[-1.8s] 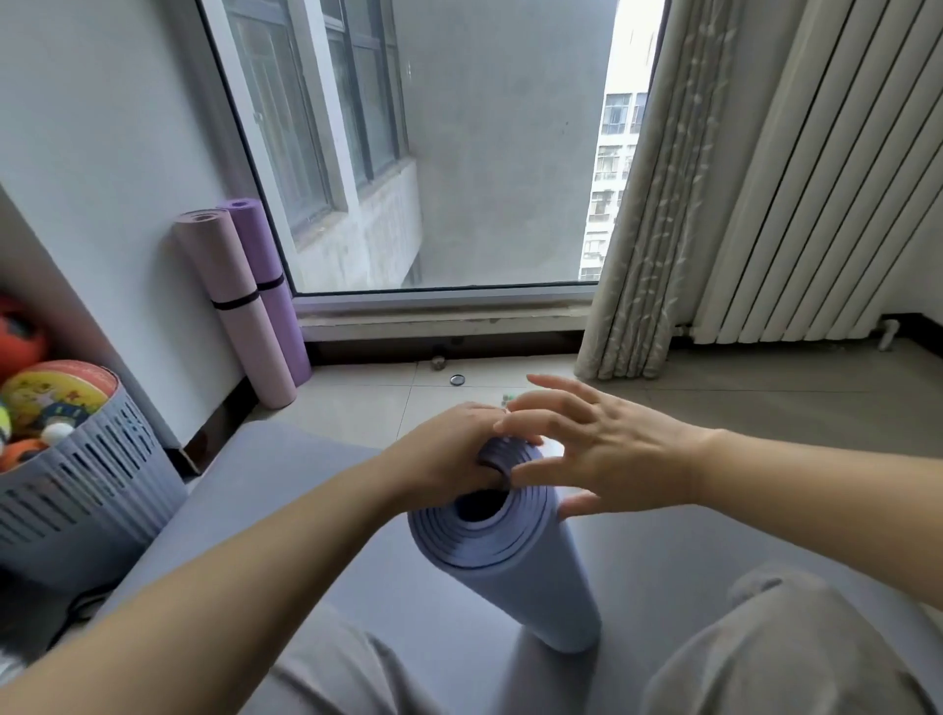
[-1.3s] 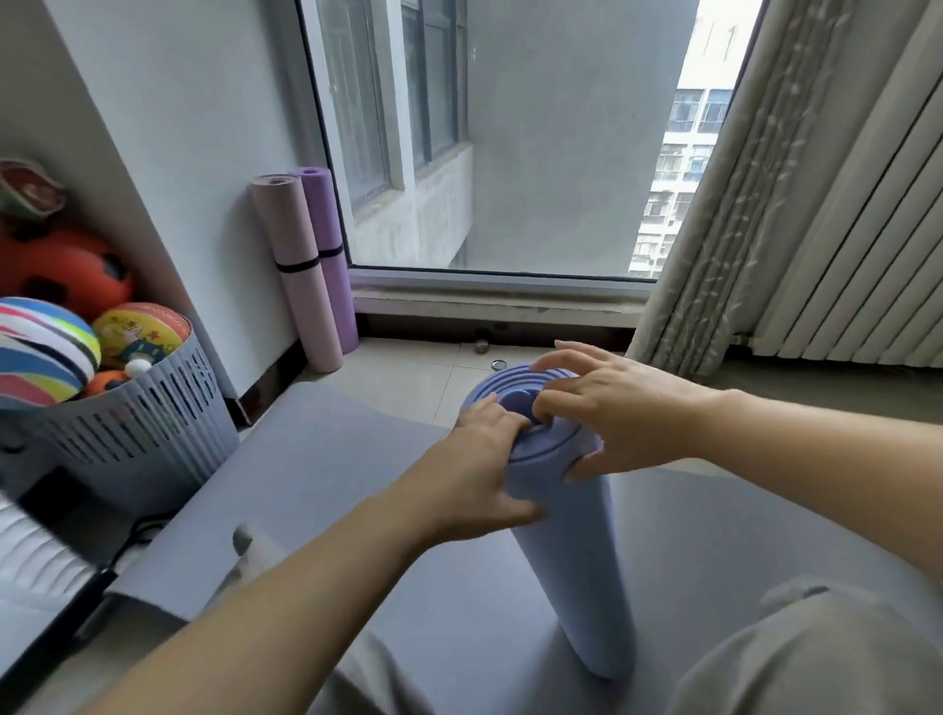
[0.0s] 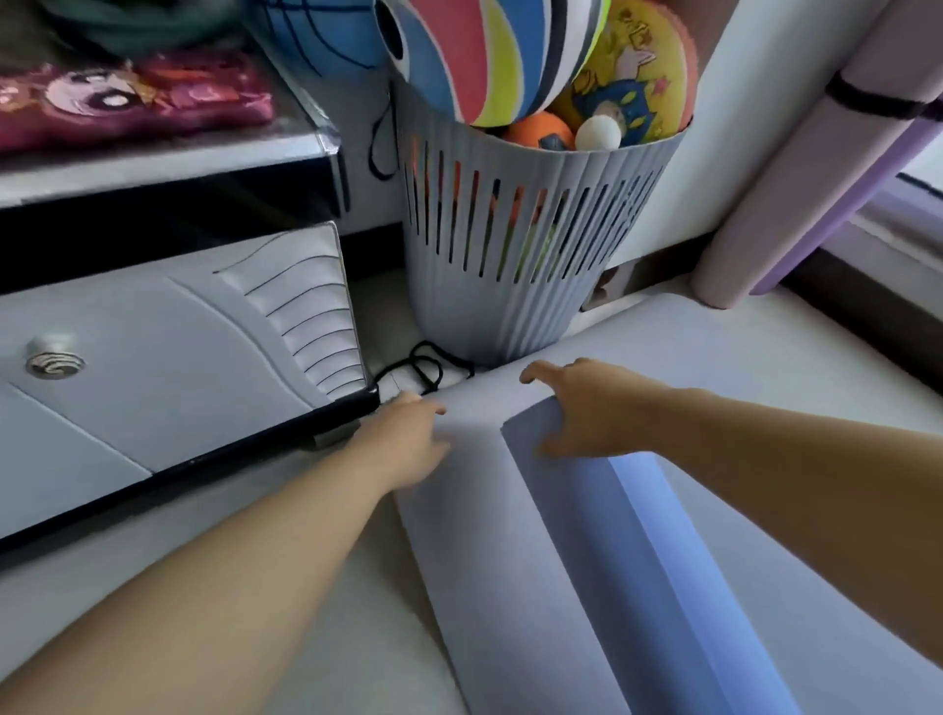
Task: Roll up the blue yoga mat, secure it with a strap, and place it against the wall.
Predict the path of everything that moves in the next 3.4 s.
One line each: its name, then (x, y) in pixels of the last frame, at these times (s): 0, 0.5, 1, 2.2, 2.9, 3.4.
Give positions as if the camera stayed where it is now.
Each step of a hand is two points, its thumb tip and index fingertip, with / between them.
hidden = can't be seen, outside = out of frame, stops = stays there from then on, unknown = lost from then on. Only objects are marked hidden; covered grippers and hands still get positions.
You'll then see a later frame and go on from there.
blue yoga mat: (663, 575) (597, 518) (621, 544) outside hidden hidden
black elastic strap: (445, 361) (445, 361) (445, 367) (378, 588) hidden hidden
gray yoga mat: (722, 516) (603, 409) hidden hidden hidden hidden
left hand: (447, 437)/(444, 401) (505, 492)/(491, 468) (434, 411)/(453, 391) (445, 459)/(489, 465) unknown
right hand: (532, 449)/(518, 373) (528, 471)/(477, 440) (549, 511)/(507, 441) outside unknown

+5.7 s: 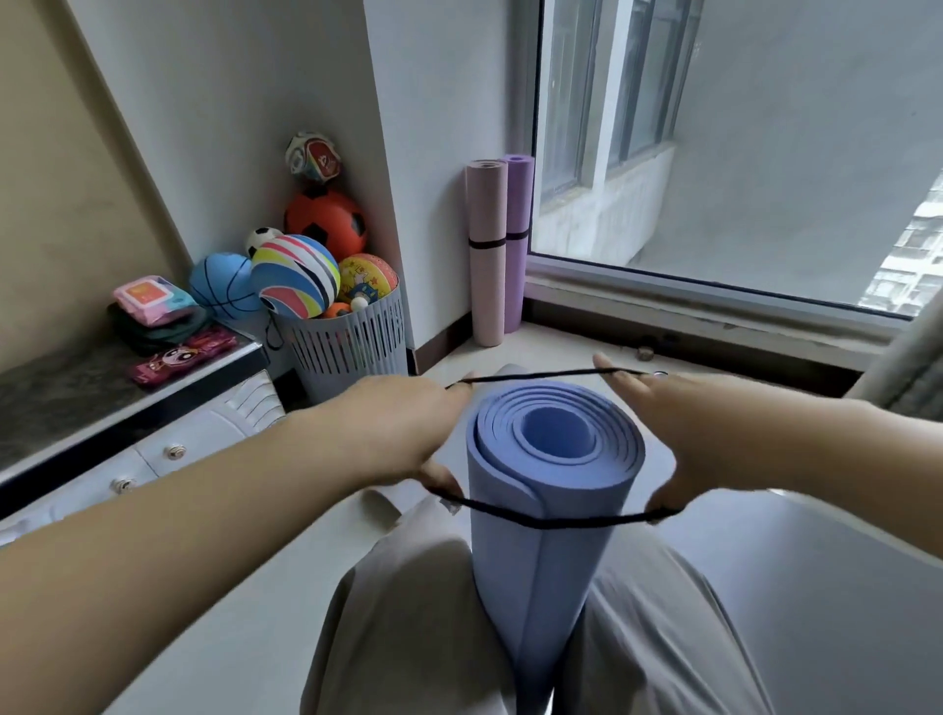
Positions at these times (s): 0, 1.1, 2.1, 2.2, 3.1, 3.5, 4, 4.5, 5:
blue yoga mat: (542, 538) (508, 556) (475, 524) (492, 520) (488, 569) (496, 403) (491, 262) (459, 253) (457, 231)
black elastic strap: (557, 520) (501, 662) (491, 576) (501, 586) (478, 635) (487, 501) (483, 330) (461, 312) (459, 281)
left hand: (463, 501)/(467, 407) (462, 616)/(441, 601) (463, 577)/(458, 588) (468, 584)/(461, 595) (472, 437)/(477, 441) (474, 263)/(490, 237) (478, 252)/(471, 233) (450, 223)/(440, 217) (439, 181)/(441, 173)
right hand: (639, 532)/(593, 358) (544, 638)/(544, 582) (571, 437)/(566, 392) (512, 441)/(507, 353) (566, 513)/(487, 411) (545, 370)/(517, 293) (506, 300)/(501, 266) (479, 256)/(472, 231) (464, 209)/(459, 183)

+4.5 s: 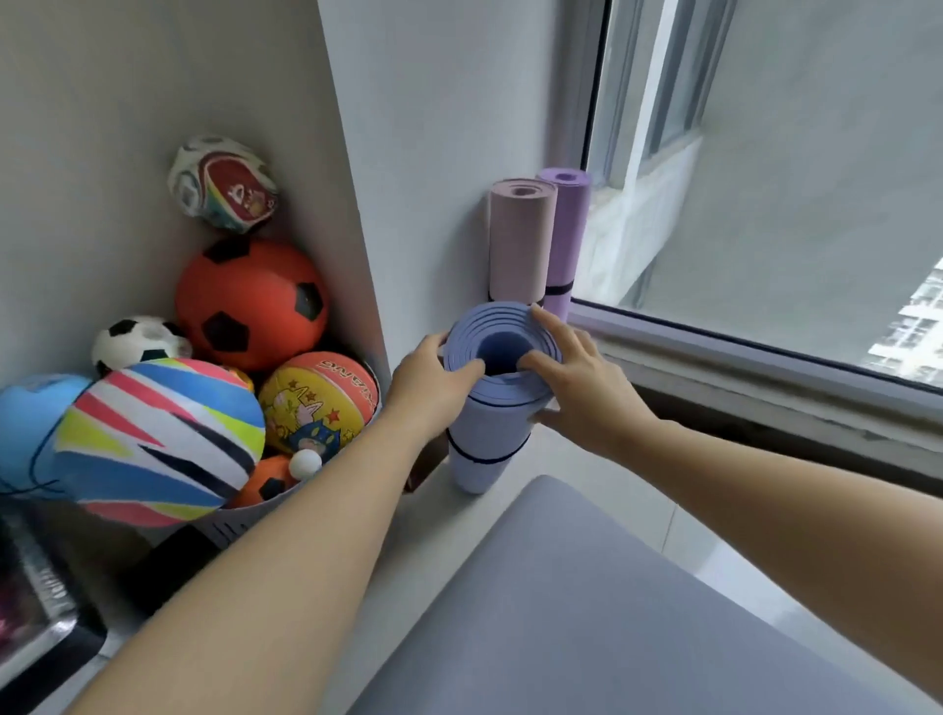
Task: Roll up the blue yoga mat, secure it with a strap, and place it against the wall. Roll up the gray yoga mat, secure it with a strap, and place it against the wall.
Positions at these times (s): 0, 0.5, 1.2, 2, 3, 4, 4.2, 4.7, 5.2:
blue yoga mat: (495, 405) (480, 338) (489, 313) (492, 380) stops
black elastic strap: (486, 458) (479, 375) (486, 336) stops
gray yoga mat: (589, 627) (589, 627) (589, 627) (589, 627) outside outside outside outside outside
left hand: (481, 358)/(458, 331) (452, 238)/(456, 220) (473, 240)/(466, 202) (428, 406)/(437, 386) outside/(391, 696) outside outside unknown
right hand: (536, 412)/(521, 360) (496, 285)/(487, 238) (493, 245)/(490, 194) (514, 394)/(506, 378) (532, 693)/(505, 636) outside/(627, 660) outside/(819, 625) unknown

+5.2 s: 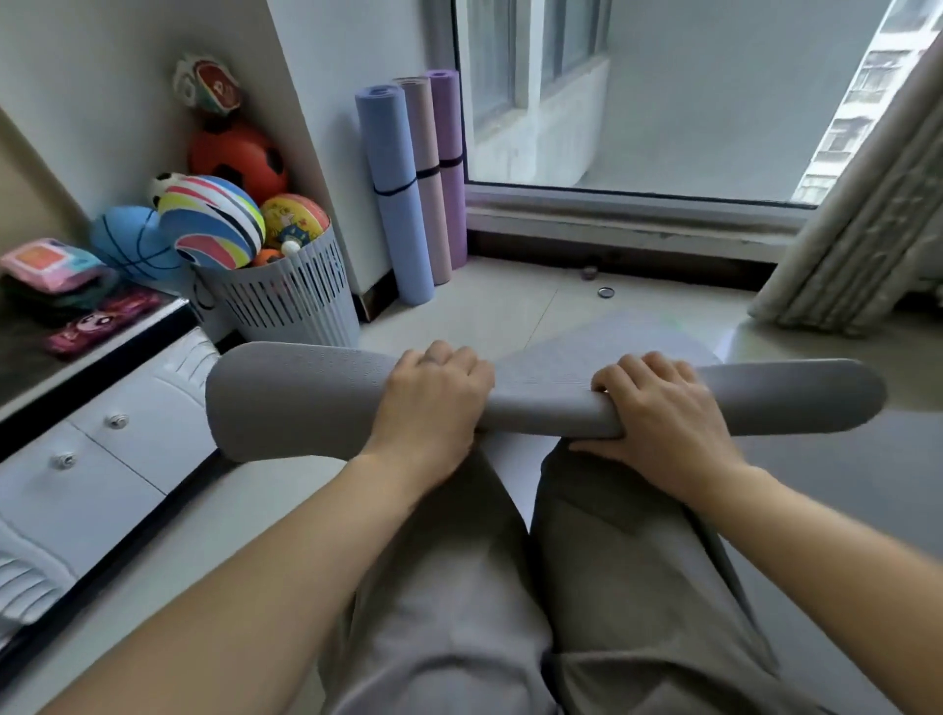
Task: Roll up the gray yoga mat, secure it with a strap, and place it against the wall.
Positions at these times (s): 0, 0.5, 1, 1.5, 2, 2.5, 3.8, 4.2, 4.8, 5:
gray yoga mat: (538, 395) (547, 408) (542, 463) (538, 491) (535, 482) (536, 478) (533, 450) (539, 450) (544, 462) (558, 494)
left hand: (486, 407)/(489, 365) (530, 406)/(476, 392) (518, 491)/(486, 467) (507, 500)/(484, 498) (500, 471)/(495, 471) (504, 514)/(474, 502) (457, 497)/(459, 449) (473, 500)/(454, 444) (494, 494)/(475, 455) (511, 544)/(502, 484)
right hand: (571, 454)/(601, 399) (586, 435)/(621, 371) (550, 487)/(606, 482) (576, 498)/(614, 500) (571, 457)/(578, 441) (571, 461)/(592, 465) (565, 426)/(585, 429) (608, 452)/(578, 416) (653, 465)/(634, 466) (660, 512)/(639, 516)

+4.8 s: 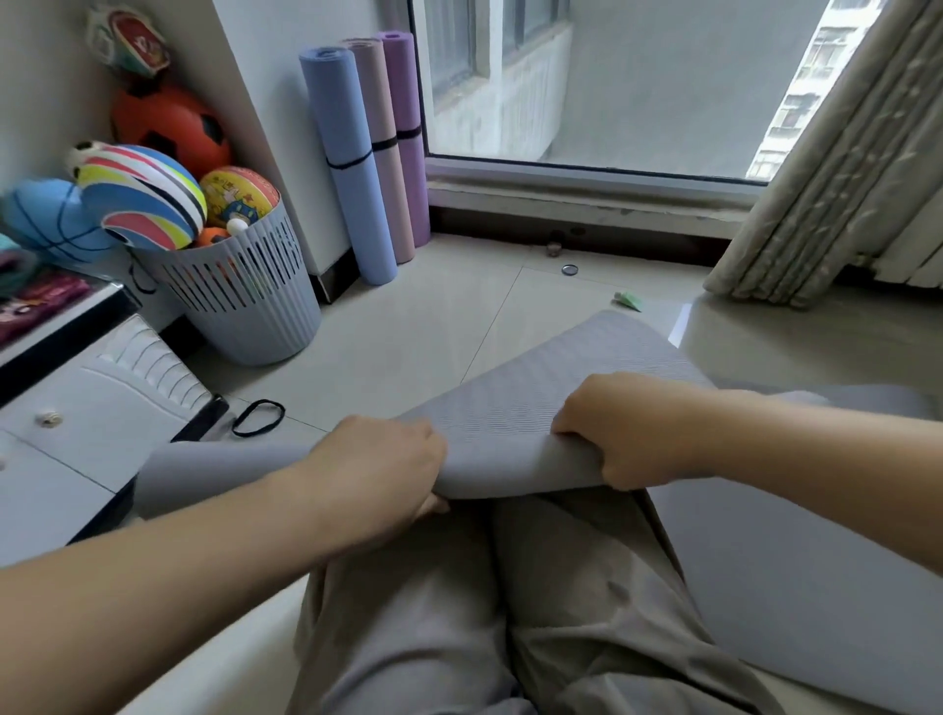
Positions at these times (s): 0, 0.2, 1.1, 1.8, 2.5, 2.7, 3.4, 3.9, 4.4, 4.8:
gray yoga mat: (504, 445) (518, 477) (507, 465) (500, 447) (495, 420) (489, 380) (499, 482) (500, 465) (499, 452) (478, 361)
left hand: (451, 483)/(431, 443) (469, 531)/(461, 471) (462, 482)/(454, 467) (453, 460)/(461, 430) (426, 444)/(454, 377) (423, 393)/(451, 321) (434, 534)/(469, 476) (448, 539)/(447, 446) (472, 485)/(470, 416) (415, 392)/(439, 328)
right hand: (605, 448)/(587, 449) (612, 492)/(593, 496) (548, 498)/(567, 454) (531, 449)/(542, 420) (527, 428)/(532, 395) (539, 390)/(560, 366) (532, 537)/(531, 470) (524, 495)/(520, 451) (519, 486)/(512, 426) (498, 394)/(502, 337)

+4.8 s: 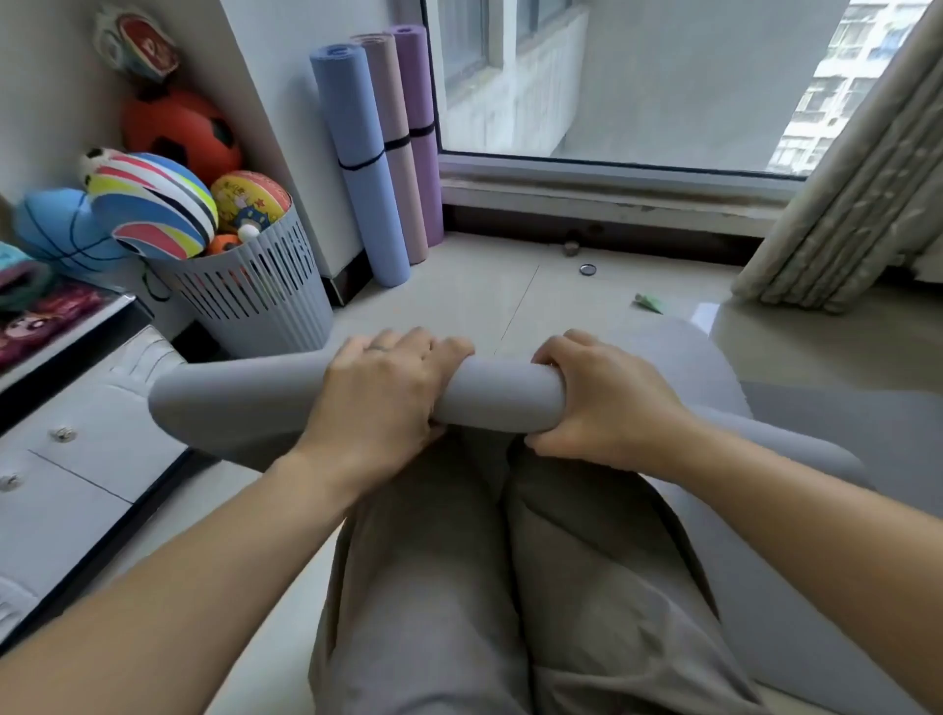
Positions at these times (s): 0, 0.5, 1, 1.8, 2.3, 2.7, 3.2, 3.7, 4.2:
gray yoga mat: (501, 394) (514, 518) (508, 525) (507, 460) (522, 542) (516, 520) (497, 482) (537, 544) (535, 535)
left hand: (433, 425)/(459, 358) (458, 548)/(496, 460) (456, 575)/(479, 504) (459, 502)/(453, 432) (441, 653)/(474, 514) (473, 575)/(486, 477) (446, 524)/(482, 435) (469, 609)/(507, 535) (471, 593)/(522, 479)
right hand: (523, 432)/(527, 367) (548, 573)/(541, 495) (561, 570)/(534, 502) (558, 493)/(529, 432) (576, 599)/(540, 528) (562, 573)/(530, 490) (545, 535)/(502, 443) (592, 611)/(535, 515) (566, 607)/(530, 490)

